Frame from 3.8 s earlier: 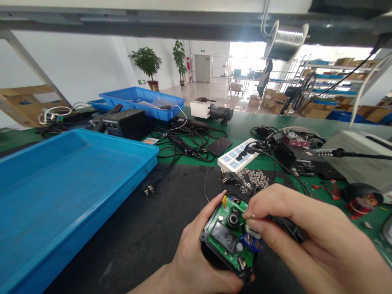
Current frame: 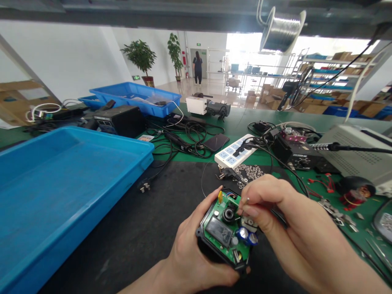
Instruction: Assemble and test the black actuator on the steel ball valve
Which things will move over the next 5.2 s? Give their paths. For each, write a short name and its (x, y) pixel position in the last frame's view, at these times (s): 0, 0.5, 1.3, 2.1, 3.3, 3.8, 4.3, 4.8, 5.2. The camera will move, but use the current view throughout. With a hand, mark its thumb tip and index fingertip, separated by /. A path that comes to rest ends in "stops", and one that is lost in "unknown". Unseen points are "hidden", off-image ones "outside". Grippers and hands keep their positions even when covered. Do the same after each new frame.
right hand: (248, 208)/(246, 210) (248, 210)/(246, 214) (248, 217)/(243, 212) (250, 228)/(243, 224) (252, 223)/(244, 225) (250, 214)/(245, 214) (258, 234)/(246, 244) (246, 241)/(235, 225) (251, 228)/(247, 234)

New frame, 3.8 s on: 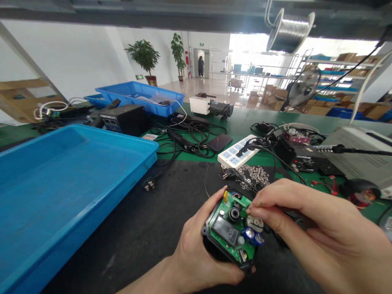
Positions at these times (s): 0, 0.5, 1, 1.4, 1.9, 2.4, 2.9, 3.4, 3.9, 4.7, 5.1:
right hand: (257, 213)/(254, 213) (266, 233)/(256, 243) (256, 239)/(244, 224) (259, 227)/(257, 233) (246, 190)/(246, 189) (243, 185)/(242, 185) (252, 214)/(247, 215) (263, 227)/(253, 232) (264, 234)/(255, 237) (273, 260)/(257, 251) (277, 265)/(259, 255)

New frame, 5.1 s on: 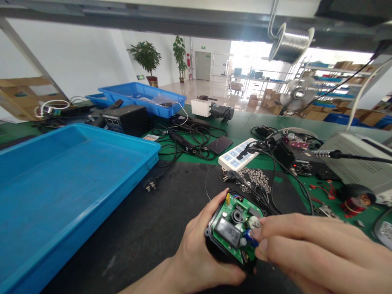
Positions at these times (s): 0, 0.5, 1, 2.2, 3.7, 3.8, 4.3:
right hand: (281, 262)/(263, 254) (271, 246)/(257, 246) (270, 253)/(252, 249) (265, 229)/(259, 234) (266, 236)/(256, 236) (266, 241)/(255, 238) (278, 257)/(263, 247)

